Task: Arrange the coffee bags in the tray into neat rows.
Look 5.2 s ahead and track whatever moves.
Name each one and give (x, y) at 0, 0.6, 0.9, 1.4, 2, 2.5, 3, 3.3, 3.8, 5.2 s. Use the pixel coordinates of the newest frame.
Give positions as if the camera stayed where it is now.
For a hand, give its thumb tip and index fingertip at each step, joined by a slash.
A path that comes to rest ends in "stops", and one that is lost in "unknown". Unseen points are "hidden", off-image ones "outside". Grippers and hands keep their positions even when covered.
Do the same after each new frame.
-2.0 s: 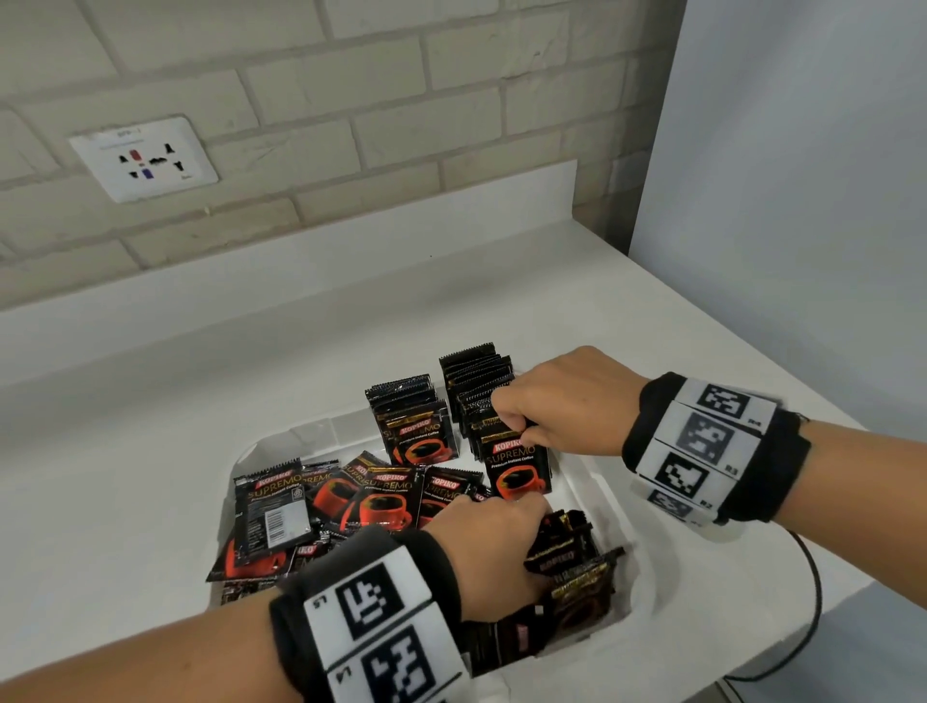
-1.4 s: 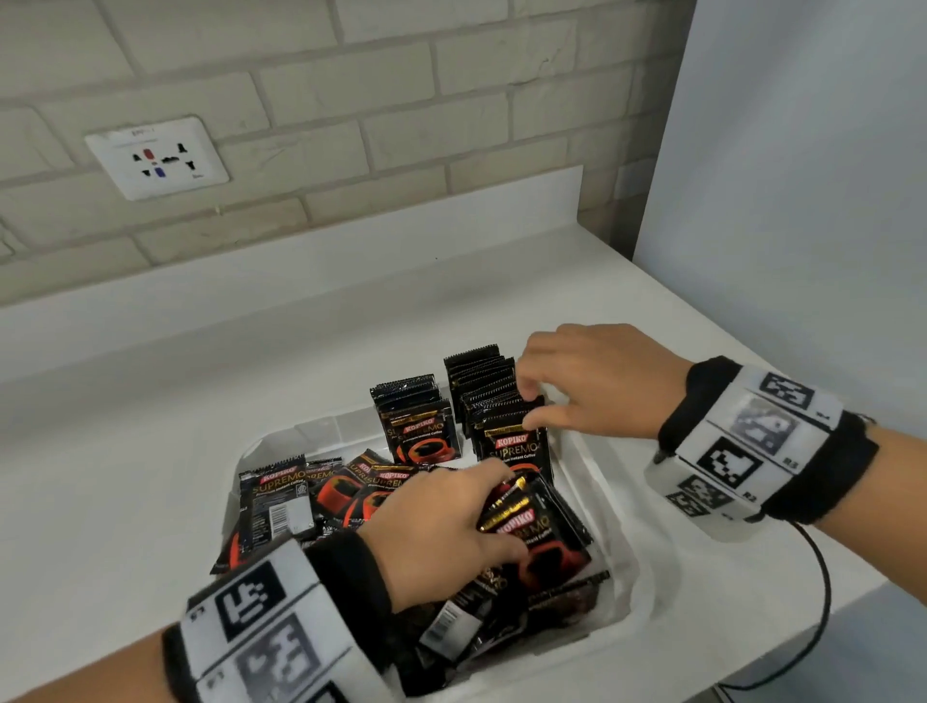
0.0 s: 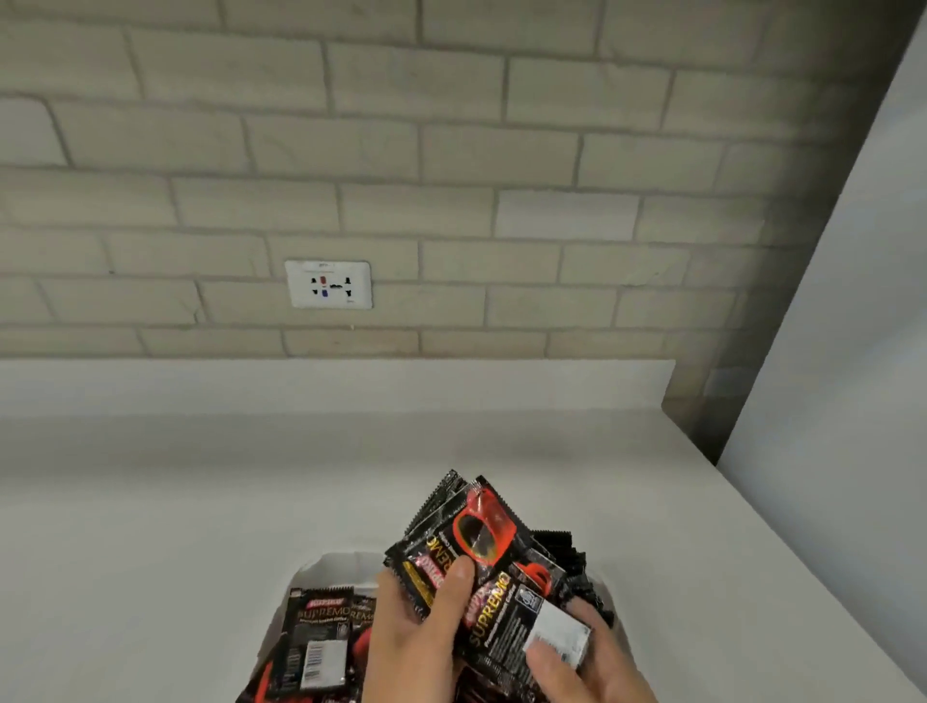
bunch of black coffee sachets: (478, 573) (495, 594) (502, 568) (514, 516) (559, 415) (518, 408) (475, 415) (456, 410) (465, 402) (476, 526)
black Kopiko coffee sachet: (461, 548) (482, 597) (498, 580) (509, 529) (567, 438) (580, 454) (538, 473) (570, 456) (550, 465) (488, 536)
black Kopiko coffee sachet: hidden hidden hidden hidden hidden hidden (512, 413) (495, 437) hidden hidden
left hand: (499, 582)/(449, 528) (505, 629)/(462, 516) (535, 619)/(508, 548) (506, 384)/(480, 345) (562, 388)/(615, 401) (565, 420)/(587, 396) (512, 420)/(534, 405) (482, 397)/(508, 380) (519, 408)/(528, 374) (516, 536)/(548, 524)
right hand: outside/(503, 616) (538, 609)/(540, 560) (547, 564)/(507, 508) (521, 543)/(533, 474) (553, 401)/(571, 288) (586, 410)/(612, 374) (535, 478)/(551, 429) (564, 489)/(567, 467) (515, 463)/(531, 423) (476, 524)/(525, 430)

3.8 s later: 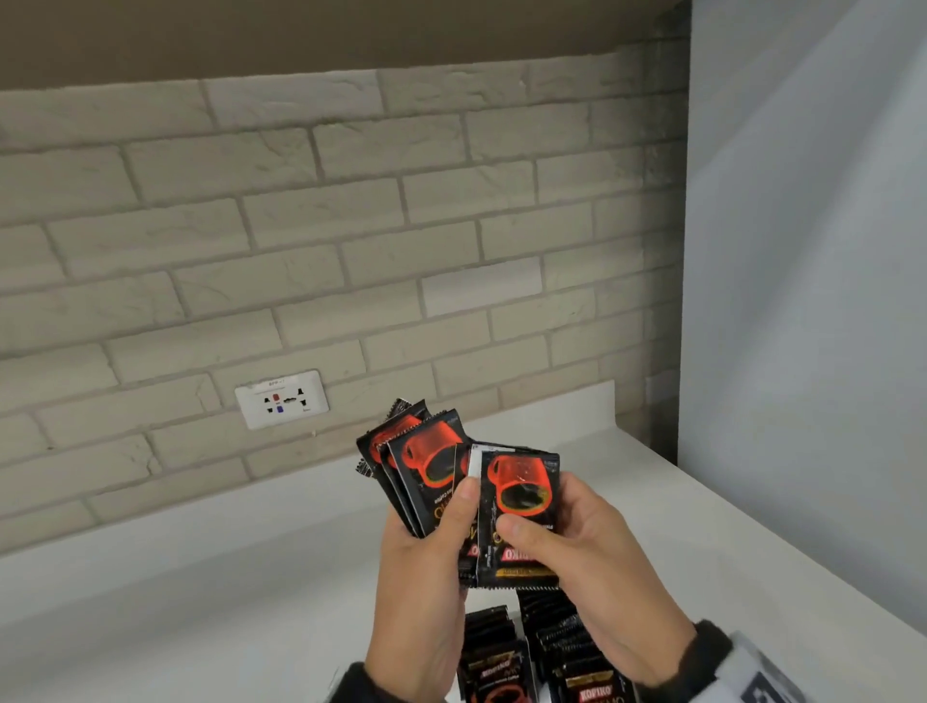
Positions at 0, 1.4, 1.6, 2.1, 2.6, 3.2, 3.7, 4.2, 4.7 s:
bunch of black coffee sachets: (435, 486) (473, 595) (472, 623) (410, 679) outside outside outside outside outside
black Kopiko coffee sachet: (520, 519) (485, 601) (505, 621) (581, 561) (499, 682) (492, 685) hidden hidden hidden
black Kopiko coffee sachet: hidden hidden hidden (415, 679) outside outside outside (531, 636) (513, 688)
left hand: (479, 480)/(481, 445) (507, 593)/(534, 572) (523, 617)/(535, 592) (435, 665)/(463, 647) (372, 697)/(414, 693) outside/(442, 684) outside/(504, 681) outside/(497, 685) outside/(513, 693)
right hand: (491, 527)/(495, 487) (472, 594)/(492, 494) (502, 640)/(520, 602) (586, 583)/(579, 557) (516, 618)/(493, 633) (495, 657)/(494, 641) outside/(493, 699) (527, 648)/(530, 624) (542, 659)/(513, 681)

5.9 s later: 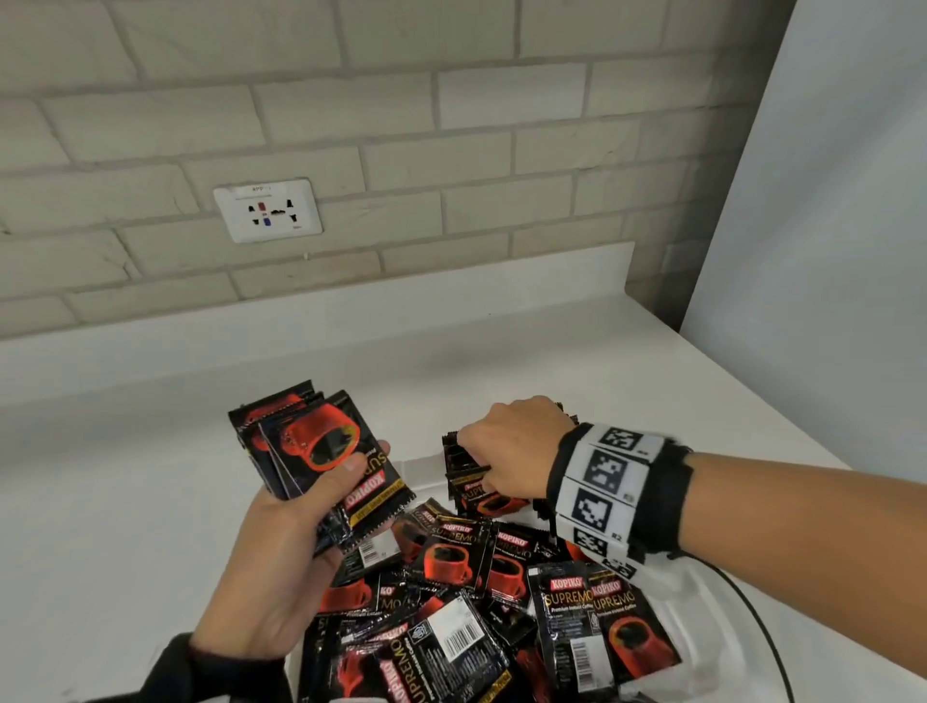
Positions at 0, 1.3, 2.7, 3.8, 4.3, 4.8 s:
bunch of black coffee sachets: (319, 461) (425, 463) (265, 531) (351, 458) (345, 463) (353, 420)
black Kopiko coffee sachet: (340, 464) (473, 472) (502, 486) (532, 424) stops
left hand: (365, 466)/(371, 438) (485, 484)/(486, 457) (321, 573)/(298, 554) (394, 494)/(379, 460) (399, 483)/(379, 456) (410, 447)/(390, 421)
right hand: (481, 459)/(483, 454) (469, 497)/(500, 478) (533, 436)/(495, 436) (525, 409)/(521, 420) (532, 405)/(514, 412) (547, 420)/(512, 393)

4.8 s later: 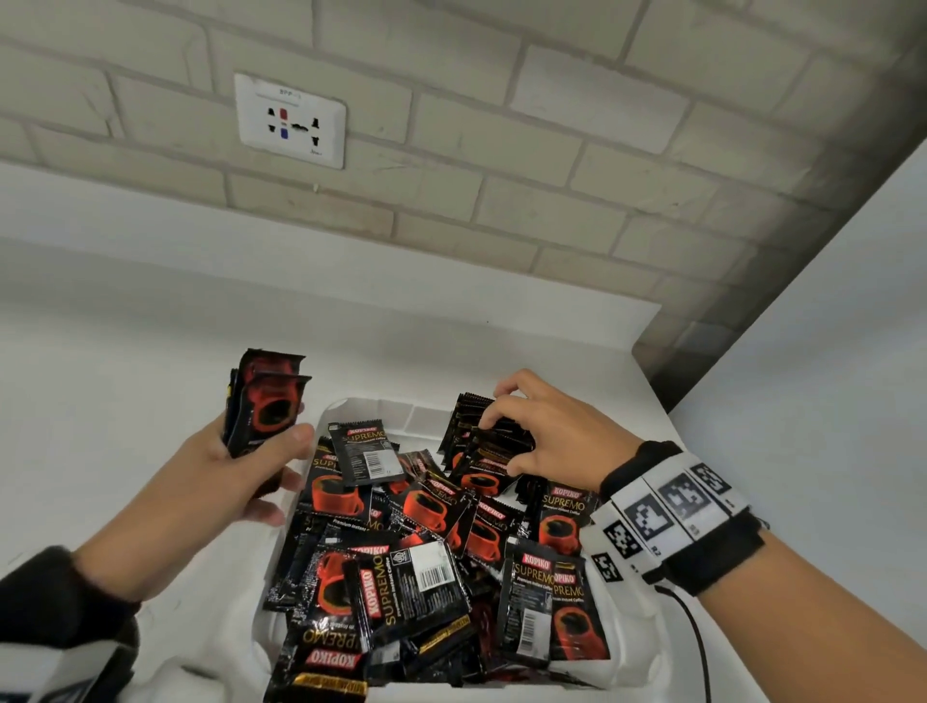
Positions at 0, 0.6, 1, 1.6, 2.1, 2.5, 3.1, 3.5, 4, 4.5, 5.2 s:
bunch of black coffee sachets: (265, 406) (320, 429) (324, 424) (365, 445) (364, 448) (353, 452) (370, 434) (437, 406) (424, 365) (420, 385) (466, 393)
left hand: (309, 475)/(319, 414) (355, 415)/(373, 428) (355, 413)/(372, 434) (381, 434)/(403, 436) (385, 457)/(404, 443) (376, 460)/(394, 449) (394, 440)/(402, 449) (452, 413)/(457, 421) (442, 363)/(457, 366) (438, 378)/(451, 375) (480, 383)/(492, 387)
right hand: (499, 470)/(474, 425) (488, 447)/(481, 407) (487, 439)/(472, 388) (478, 453)/(478, 368) (507, 511)/(518, 487) (492, 531)/(516, 451) (508, 432)/(490, 424) (485, 439)/(474, 422) (471, 449)/(492, 386) (464, 451)/(493, 395) (457, 446)/(458, 434)

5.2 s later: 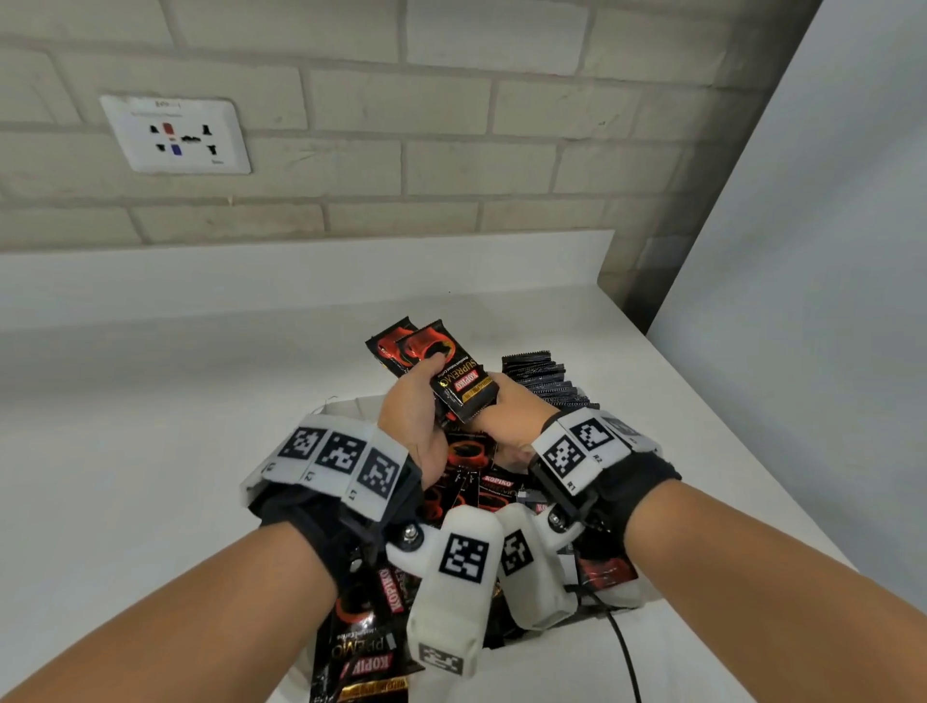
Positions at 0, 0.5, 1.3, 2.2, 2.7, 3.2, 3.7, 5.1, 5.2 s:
bunch of black coffee sachets: (437, 368) (396, 372) (439, 511) (485, 546) (460, 566) (624, 454) (531, 467) (478, 434) (480, 433)
black Kopiko coffee sachet: hidden hidden hidden (399, 536) (347, 505) (421, 391) (505, 368) (454, 298) (442, 294)
left hand: (449, 355)/(461, 355) (417, 362)/(429, 356) (473, 528)/(482, 489) (458, 540)/(475, 517) (436, 549)/(419, 488) (458, 468)/(446, 381) (480, 420)/(501, 332) (477, 340)/(449, 297) (460, 314)/(440, 301)
right hand: (444, 423)/(443, 410) (486, 418)/(485, 339) (497, 595)/(493, 526) (454, 643)/(462, 531) outside/(466, 571) (616, 464)/(632, 448) (532, 461)/(504, 433) (492, 429)/(457, 395) (499, 422)/(469, 396)

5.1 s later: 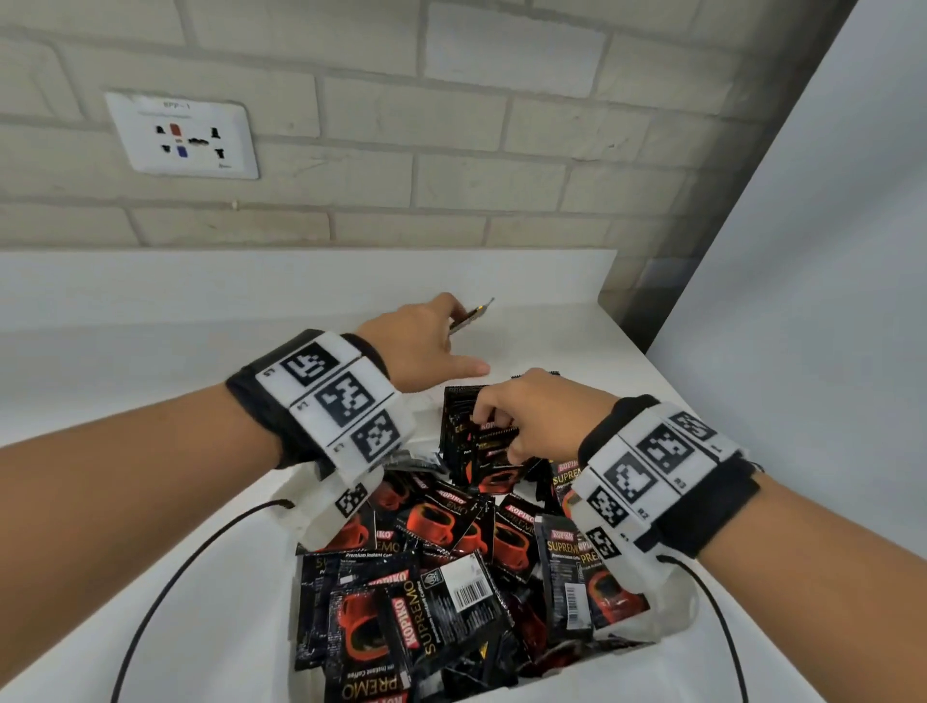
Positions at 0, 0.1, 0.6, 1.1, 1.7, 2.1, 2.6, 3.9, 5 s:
bunch of black coffee sachets: (490, 457) (492, 455) (501, 472) hidden hidden hidden hidden hidden hidden
black Kopiko coffee sachet: (469, 317) (459, 313) (464, 410) (504, 451) (491, 450) (483, 458) (485, 455) (482, 468) (482, 483)
left hand: (493, 361)/(463, 315) (478, 335)/(456, 320) (473, 399)/(484, 378) (503, 452)/(495, 441) (490, 446)/(449, 399) (482, 444)/(433, 403) (473, 446)/(436, 402) (472, 502)/(436, 433) (480, 581)/(479, 509)
right hand: (504, 452)/(468, 415) (512, 445)/(481, 417) (508, 438)/(498, 417) (519, 424)/(503, 416) (527, 386)/(518, 377) (504, 460)/(497, 419) (485, 453)/(475, 432) (501, 467)/(454, 459) (489, 490)/(457, 473)

